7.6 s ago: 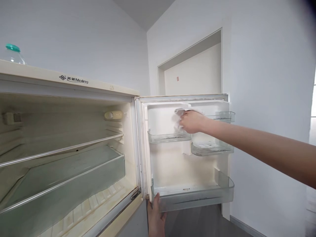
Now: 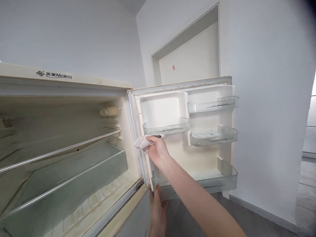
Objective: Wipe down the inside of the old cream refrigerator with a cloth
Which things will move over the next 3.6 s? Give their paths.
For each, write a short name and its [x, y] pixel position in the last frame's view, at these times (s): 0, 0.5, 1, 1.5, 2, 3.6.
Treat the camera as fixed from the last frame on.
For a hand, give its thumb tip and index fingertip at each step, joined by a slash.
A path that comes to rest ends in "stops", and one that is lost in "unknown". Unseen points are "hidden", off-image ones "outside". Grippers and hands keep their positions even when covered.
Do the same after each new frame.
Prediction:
white cleaning cloth: [145, 142] [157, 142] [172, 139] [174, 141] [181, 139] hidden
cream refrigerator door with clear shelves: hidden [184, 137] [185, 137] [187, 137] [190, 136] [183, 142]
right hand: [147, 138]/[150, 136] [160, 135]/[165, 132] [173, 132]/[179, 131] [181, 142]/[183, 132] [184, 134]/[188, 130] unknown

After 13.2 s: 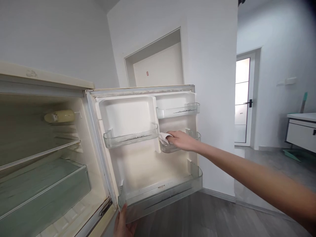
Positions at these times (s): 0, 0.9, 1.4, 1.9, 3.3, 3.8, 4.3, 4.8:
white cleaning cloth: [165, 139] [221, 140] [190, 144] [185, 149] [173, 153] [177, 151] [185, 148] [169, 152]
right hand: [169, 136]/[170, 143] [220, 142]/[225, 136] [176, 155]/[183, 139] [176, 159]/[179, 146] [184, 145]/[177, 142] [186, 143]/[180, 147] [194, 141]/[187, 140] [179, 143]/[171, 151]

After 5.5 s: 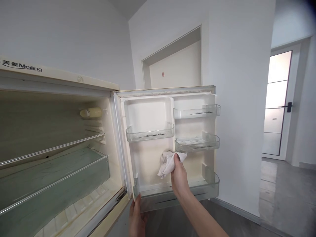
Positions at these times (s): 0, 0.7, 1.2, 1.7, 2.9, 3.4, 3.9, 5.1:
white cleaning cloth: [169, 163] [170, 163] [148, 153] [141, 152] [155, 168] [159, 149] [162, 148] [147, 175]
cream refrigerator door with clear shelves: [169, 145] [173, 144] [173, 143] [172, 143] [172, 142] [170, 142] [172, 140] [174, 139]
right hand: [175, 153]/[171, 152] [179, 161]/[172, 156] [144, 165]/[140, 154] [136, 165]/[133, 152] [159, 174]/[148, 169] [155, 160]/[154, 147] [165, 155]/[158, 144] [152, 180]/[142, 177]

